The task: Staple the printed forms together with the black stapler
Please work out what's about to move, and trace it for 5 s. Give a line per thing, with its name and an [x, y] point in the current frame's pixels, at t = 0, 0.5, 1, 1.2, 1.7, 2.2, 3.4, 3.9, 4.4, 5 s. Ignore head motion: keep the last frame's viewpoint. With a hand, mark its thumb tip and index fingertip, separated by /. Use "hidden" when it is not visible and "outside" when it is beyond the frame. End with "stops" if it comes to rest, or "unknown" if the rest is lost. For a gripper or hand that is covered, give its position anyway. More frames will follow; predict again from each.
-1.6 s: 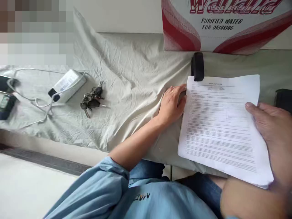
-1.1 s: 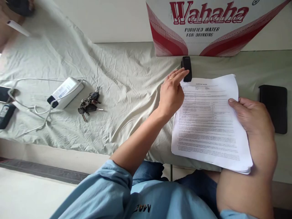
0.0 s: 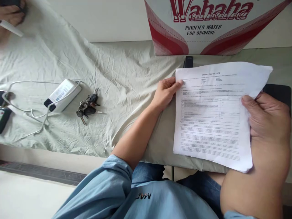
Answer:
stack of printed white forms: [214, 113] [209, 109] [207, 109] [206, 110] [208, 110] [203, 112] [227, 66] [227, 70] [211, 103] [202, 134]
left hand: [181, 69]/[178, 88] [178, 71]/[187, 79] [172, 69]/[182, 79] [170, 68]/[182, 81] [169, 69]/[181, 79] [172, 70]/[184, 78] [168, 73]/[166, 68] [176, 70]/[174, 77] [181, 71]/[174, 84] [198, 100]/[187, 102]

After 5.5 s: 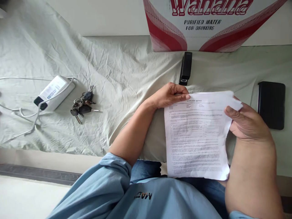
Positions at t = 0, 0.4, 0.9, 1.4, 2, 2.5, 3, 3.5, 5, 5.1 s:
stack of printed white forms: [197, 134] [197, 134] [201, 129] [200, 126] [202, 123] [201, 121] [206, 130] [206, 113] [205, 107] [205, 106]
black stapler: [186, 68] [186, 68] [185, 65] [187, 64] [187, 64] [187, 63] [188, 55] stops
left hand: [197, 100]/[187, 102] [195, 99]/[186, 101] [175, 85]/[175, 75] [174, 83]/[179, 82] [171, 85]/[175, 78] [178, 81]/[184, 69] [172, 77]/[176, 69] [194, 79]/[180, 85] [179, 63]/[184, 78] [180, 64]/[184, 79]
right hand: [218, 108]/[216, 98] [211, 111]/[214, 105] [213, 102]/[218, 101] [215, 99]/[218, 98] [217, 96]/[217, 95] [218, 94]/[217, 93] [218, 97]/[222, 93] [225, 92]/[235, 93] [234, 88]/[243, 82] [233, 87]/[241, 84]

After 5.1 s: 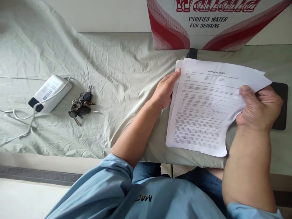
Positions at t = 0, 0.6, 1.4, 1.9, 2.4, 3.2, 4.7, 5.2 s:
stack of printed white forms: [208, 106] [205, 106] [203, 106] [208, 67] [225, 53] [230, 63] [201, 119] [200, 120]
left hand: [184, 63]/[187, 79] [186, 66]/[185, 77] [182, 64]/[185, 72] [152, 55]/[161, 50] unknown
right hand: [238, 88]/[245, 84] [244, 84]/[251, 86] [242, 85]/[247, 84] [225, 104]/[233, 97] [247, 102]/[256, 98] [235, 112]/[254, 92] [218, 97]/[223, 99] [217, 100]/[223, 101]

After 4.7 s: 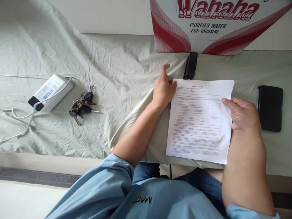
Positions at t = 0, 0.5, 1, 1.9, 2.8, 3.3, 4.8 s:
stack of printed white forms: [200, 120] [199, 122] [203, 121] [211, 123] [211, 108] [214, 107] [227, 56]
left hand: [173, 81]/[171, 66] [171, 84]/[183, 80] [177, 80]/[184, 75] [174, 64]/[178, 74] [182, 69]/[189, 78] [181, 65]/[186, 71] [167, 64]/[166, 58]

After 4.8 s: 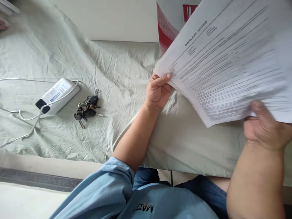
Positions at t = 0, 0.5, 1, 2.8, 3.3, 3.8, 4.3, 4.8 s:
stack of printed white forms: [230, 64] [233, 75] [242, 85] [208, 129] [206, 129] [206, 132] [207, 130] [210, 130]
left hand: [172, 70]/[170, 64] [179, 81]/[175, 71] [188, 80]/[180, 80] [180, 89]/[181, 81] [173, 89]/[181, 82] [174, 91]/[186, 87] [174, 91]/[186, 84] [181, 92]/[185, 74]

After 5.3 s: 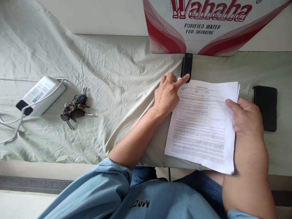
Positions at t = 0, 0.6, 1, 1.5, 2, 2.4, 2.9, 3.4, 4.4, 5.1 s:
stack of printed white forms: [206, 124] [209, 123] [206, 118] [209, 113] [208, 113] [206, 81] [236, 59] [225, 97] [228, 83] [228, 89]
left hand: [172, 89]/[188, 75] [179, 62]/[181, 86] [195, 84]/[184, 94] [197, 84]/[175, 96] [197, 87]/[186, 94] [173, 60]/[171, 64] [169, 73]/[165, 61] [177, 74]/[176, 71] [187, 77]/[167, 86] [180, 73]/[173, 85]

